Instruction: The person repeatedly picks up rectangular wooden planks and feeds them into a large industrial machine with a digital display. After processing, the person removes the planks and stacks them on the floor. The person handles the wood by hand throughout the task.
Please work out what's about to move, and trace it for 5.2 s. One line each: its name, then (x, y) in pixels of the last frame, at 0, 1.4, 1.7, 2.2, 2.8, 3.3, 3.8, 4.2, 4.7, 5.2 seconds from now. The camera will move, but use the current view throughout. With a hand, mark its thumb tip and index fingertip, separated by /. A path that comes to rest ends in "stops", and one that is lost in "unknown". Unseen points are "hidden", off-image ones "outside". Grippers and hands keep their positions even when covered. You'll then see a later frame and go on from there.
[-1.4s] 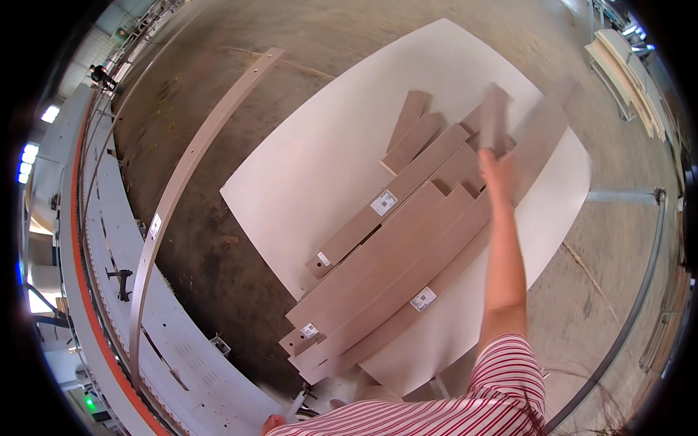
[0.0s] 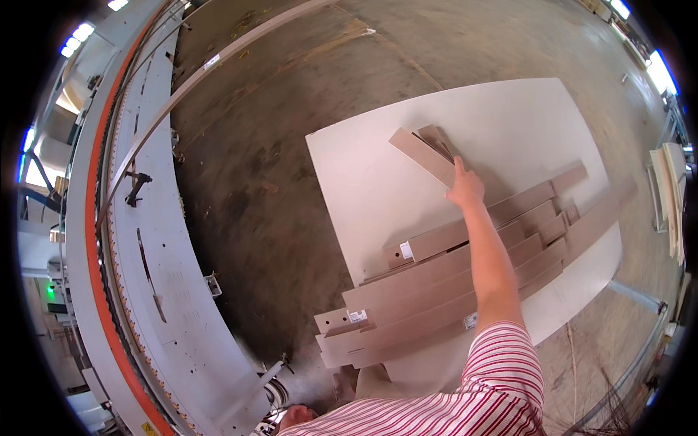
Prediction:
short wooden plank: hidden (302, 277) (184, 430) outside outside outside outside (161, 420) (89, 394) (89, 394)
short wooden plank: hidden (316, 273) (201, 427) hidden hidden hidden hidden hidden outside outside
short wooden plank: hidden (383, 198) (286, 304) (266, 377) (201, 402) (197, 382) (186, 379) (160, 390) (172, 412) (181, 402)
short wooden plank: (425, 157) (391, 187) (292, 293) (263, 371) (193, 397) (188, 376) (177, 372) (157, 388) (159, 403) (169, 394)
left hand: (303, 403)/(302, 403) (291, 377)/(298, 373) (282, 369)/(275, 345) outside outside/(200, 434) outside/(200, 432) (185, 424)/(188, 416) (170, 405)/(175, 407) outside/(214, 432) outside
right hand: (456, 192)/(462, 162) (391, 262)/(382, 247) (319, 382)/(299, 356) (283, 404)/(281, 381) (225, 426)/(221, 404) (213, 405)/(213, 385) (204, 404)/(206, 384) (197, 428)/(189, 408) (197, 433)/(184, 415) (204, 423)/(195, 407)

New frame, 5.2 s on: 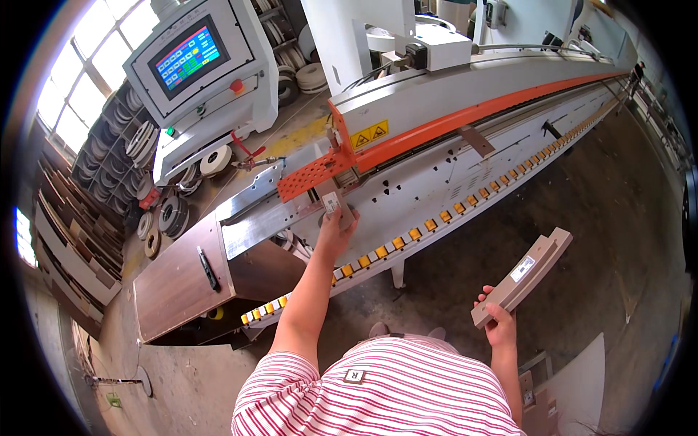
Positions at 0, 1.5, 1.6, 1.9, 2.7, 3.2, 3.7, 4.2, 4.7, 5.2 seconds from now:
short wooden plank: (336, 209) (453, 163) stops
short wooden plank: (515, 279) (478, 266) (473, 262) (383, 246) (334, 204) (347, 206) (386, 185) (545, 111) stops
short wooden plank: (534, 275) (524, 261) (519, 258) (504, 261) (521, 277) (519, 258) (511, 269) (413, 251) (334, 212) (336, 205)
left hand: (337, 206)/(342, 207) (467, 299)/(470, 289) (464, 299)/(469, 290) (392, 265)/(400, 261) (334, 200)/(345, 205) (345, 194)/(356, 199) (389, 169)/(395, 178) (415, 259)/(428, 256) (337, 206)/(344, 205) (332, 204)/(346, 205)
right hand: (491, 308)/(495, 286) (474, 305)/(473, 280) (470, 302)/(468, 280) (462, 298)/(462, 278) (479, 310)/(482, 292) (481, 295)/(482, 277) (492, 323)/(472, 298) (450, 302)/(431, 305) (461, 306)/(453, 308) (468, 301)/(461, 303)

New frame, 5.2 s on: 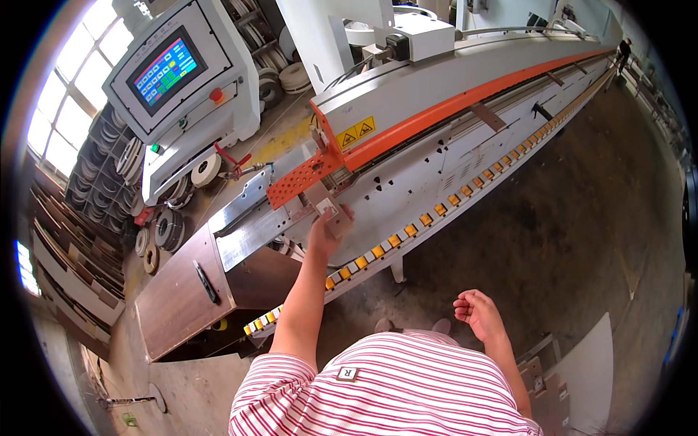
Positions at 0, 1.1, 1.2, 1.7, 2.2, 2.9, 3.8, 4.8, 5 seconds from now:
short wooden plank: (327, 208) (388, 179) (387, 173) (519, 148) (519, 148) (519, 148) (519, 148) hidden hidden
long wooden plank: hidden hidden hidden (539, 428) (568, 418) (462, 353) (383, 282) (563, 140) (563, 140)
left hand: (324, 205)/(339, 206) (367, 170)/(375, 168) (374, 169)/(379, 166) (403, 267)/(403, 257) (449, 360)/(451, 351) (351, 228)/(354, 230) (332, 198)/(335, 211) (367, 224)/(362, 212) (398, 289)/(398, 277)
right hand: (471, 295)/(464, 297) (481, 313)/(475, 315) (472, 333)/(467, 334) (500, 390)/(509, 386) (515, 392)/(517, 379) (490, 382)/(491, 381) (436, 330)/(445, 336) (520, 356)/(526, 350) (526, 392)/(540, 382)

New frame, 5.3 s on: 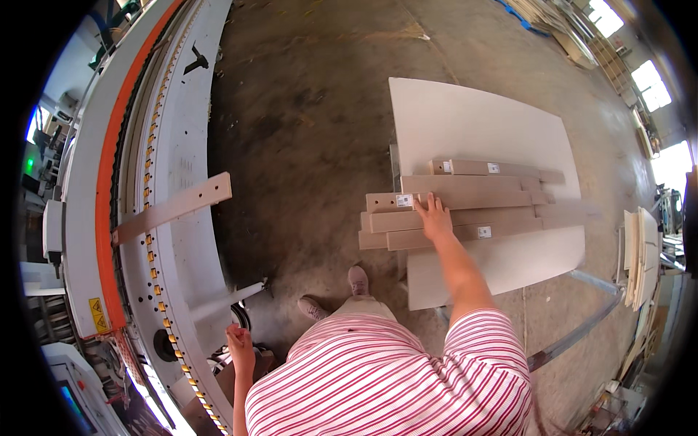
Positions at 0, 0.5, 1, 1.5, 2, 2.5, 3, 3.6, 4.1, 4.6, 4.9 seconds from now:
long wooden plank: (478, 201) (478, 206) (240, 319) (176, 373) (158, 369) (147, 366) (144, 322) (81, 202) stops
long wooden plank: (462, 183) (462, 183) hidden hidden hidden hidden hidden (459, 183) (399, 233) (257, 331) (199, 359)
left hand: (245, 333)/(238, 325) (256, 340)/(253, 337) (285, 288)/(286, 274) (168, 336)/(175, 335) (153, 333)/(165, 335) (149, 333)/(163, 336) (146, 301)/(151, 301) (209, 331)/(200, 325) (266, 319)/(261, 309) (216, 317)/(221, 311) (160, 363)/(165, 357)
right hand: (430, 221)/(421, 200) (440, 218)/(435, 200) (243, 280)/(239, 287) (259, 325)/(263, 322) (224, 337)/(225, 340) (219, 330)/(219, 333) (204, 291)/(205, 292) (411, 190)/(409, 175) (365, 238)/(357, 231) (241, 308)/(244, 316) (269, 324)/(271, 319)

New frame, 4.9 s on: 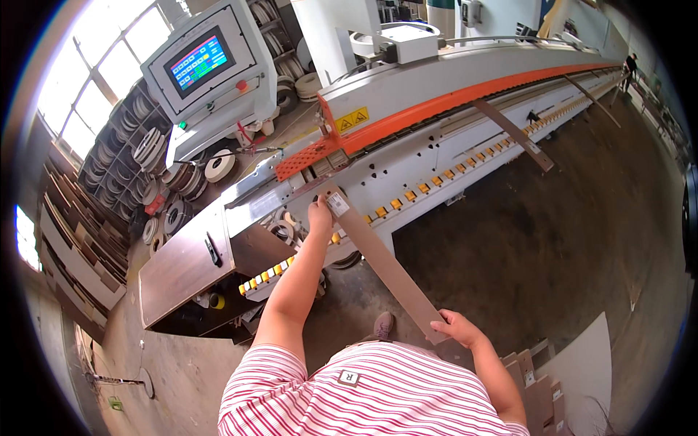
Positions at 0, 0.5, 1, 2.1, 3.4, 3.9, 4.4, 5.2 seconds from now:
long wooden plank: (384, 265) (361, 224) (360, 222) (390, 198) (493, 123) stops
long wooden plank: hidden hidden hidden hidden (476, 384) (386, 288) (374, 255) (393, 247)
left hand: (322, 195)/(330, 200) (339, 184)/(342, 194) (335, 183)/(335, 197) (358, 173)/(358, 174) (456, 336)/(456, 332) (317, 205)/(318, 210) (316, 188)/(327, 190) (335, 171)/(349, 178)
right hand: (432, 324)/(428, 321) (387, 269)/(385, 274) (390, 264)/(387, 269) (439, 282)/(440, 278) (462, 339)/(467, 330) (444, 350)/(453, 355) (396, 289)/(407, 299) (421, 265)/(431, 277)

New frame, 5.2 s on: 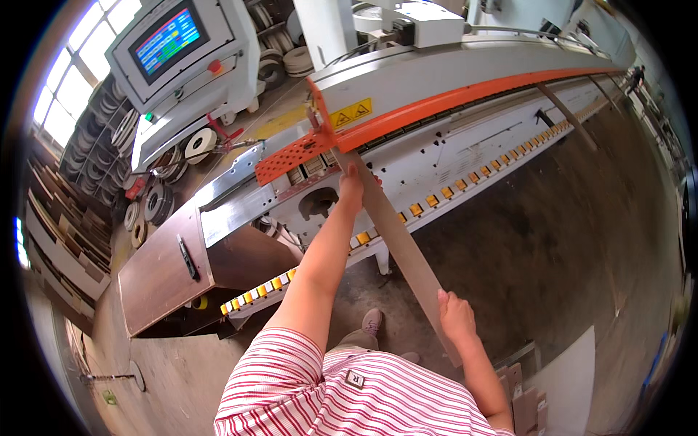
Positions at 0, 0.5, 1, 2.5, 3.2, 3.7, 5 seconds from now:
long wooden plank: (400, 246) (550, 114) stops
long wooden plank: hidden (521, 420) (507, 413) (339, 262) (394, 250) (445, 214) (445, 214)
long wooden plank: hidden hidden hidden hidden hidden (519, 414) (396, 345)
left hand: (350, 163)/(366, 172) (327, 205)/(321, 193) (399, 343)/(407, 330) (291, 186)/(295, 197) (334, 172)/(335, 172) (372, 292)/(372, 282) (322, 231)/(321, 234)
right hand: (442, 292)/(447, 302) (510, 342)/(510, 339) (472, 384)/(478, 372) (392, 319)/(403, 326) (442, 287)/(442, 291) (475, 363)/(482, 355) (463, 419)/(468, 421)

